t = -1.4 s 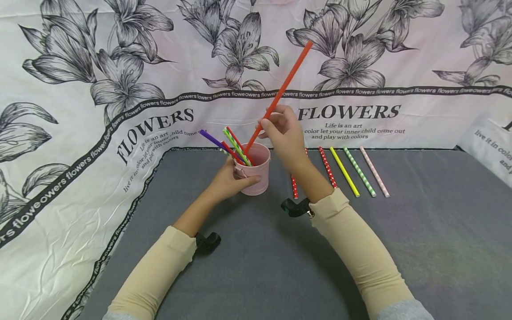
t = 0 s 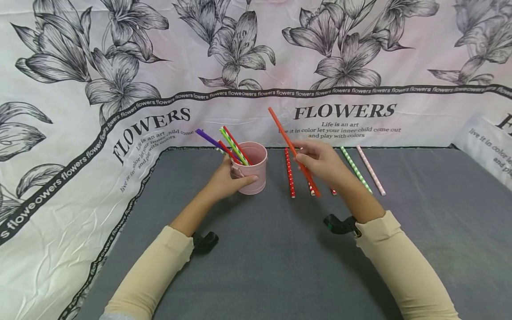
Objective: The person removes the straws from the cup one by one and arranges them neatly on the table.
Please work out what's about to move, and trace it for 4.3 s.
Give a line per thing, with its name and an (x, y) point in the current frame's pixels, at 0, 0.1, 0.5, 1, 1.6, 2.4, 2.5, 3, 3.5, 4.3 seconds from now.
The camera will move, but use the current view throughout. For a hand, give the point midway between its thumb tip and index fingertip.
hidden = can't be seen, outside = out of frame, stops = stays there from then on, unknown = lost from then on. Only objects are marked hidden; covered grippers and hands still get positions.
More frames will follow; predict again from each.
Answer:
orange straw: (294, 152) (298, 154) (308, 156) (325, 158) (350, 157) (385, 161) (387, 163) (390, 168) (392, 176) (392, 180)
right hand: (296, 150) (300, 151) (310, 155) (327, 156) (350, 155) (385, 160) (388, 161) (392, 168) (395, 175) (395, 177)

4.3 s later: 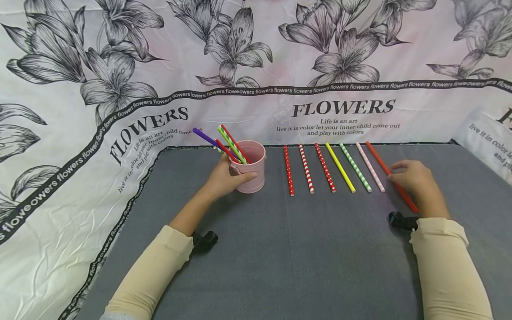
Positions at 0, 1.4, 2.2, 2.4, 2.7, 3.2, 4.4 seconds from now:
purple straw: (218, 146) (218, 146) (218, 146) (220, 146) (226, 147) (233, 147) (280, 111)
right hand: (395, 174) (320, 143) (235, 154) (235, 155) (235, 155) (238, 154) (274, 117)

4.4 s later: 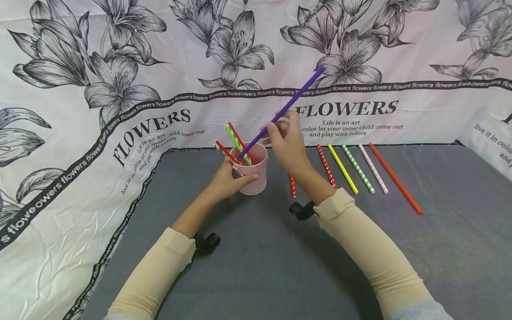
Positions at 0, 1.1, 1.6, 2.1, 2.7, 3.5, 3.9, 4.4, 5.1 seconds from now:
purple straw: (282, 113) (304, 136) (326, 150) (343, 157) (371, 167) (408, 178) (417, 179) (415, 178) (411, 178)
right hand: (275, 119) (307, 132) (328, 144) (344, 150) (372, 160) (406, 170) (416, 172) unknown

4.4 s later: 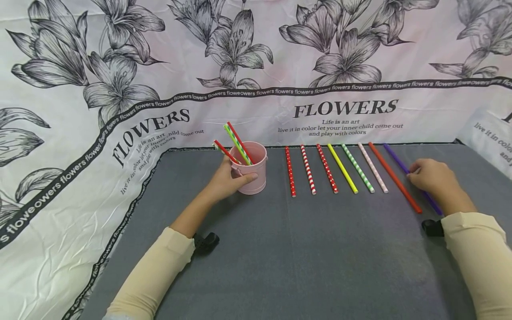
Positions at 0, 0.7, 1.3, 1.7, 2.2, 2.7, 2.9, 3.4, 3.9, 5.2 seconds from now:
thin plain red straw: (234, 159) (234, 159) (234, 159) (234, 159) (234, 159) (235, 158) (235, 157) (238, 153) (241, 148) (276, 115)

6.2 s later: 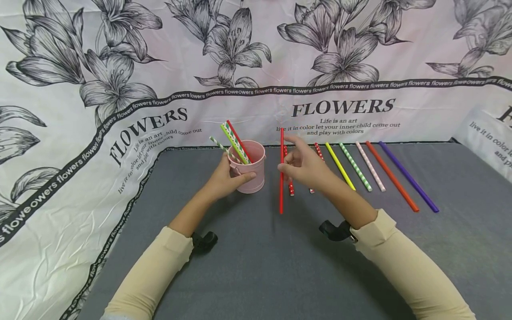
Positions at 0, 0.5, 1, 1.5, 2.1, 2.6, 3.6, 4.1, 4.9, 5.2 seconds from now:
thin plain red straw: (282, 171) (285, 197) (290, 220) (300, 238) stops
right hand: (283, 152) (283, 177) (285, 202) (293, 220) (294, 225) (291, 213) (252, 149) (250, 151) (247, 144) (249, 146)

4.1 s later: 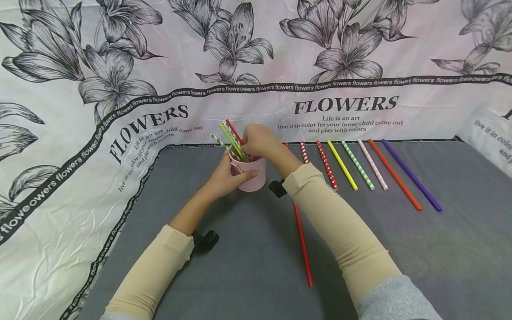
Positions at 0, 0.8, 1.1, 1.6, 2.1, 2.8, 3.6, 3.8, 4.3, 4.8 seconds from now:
thin plain red straw: (242, 144) (243, 138) (246, 139) (248, 134) (251, 127) (260, 117) (278, 133) (281, 145) (294, 170) (304, 191)
right hand: (252, 149) (248, 142) (251, 144) (251, 137) (253, 130) (261, 119) (279, 127) (282, 133) (291, 161) (301, 182)

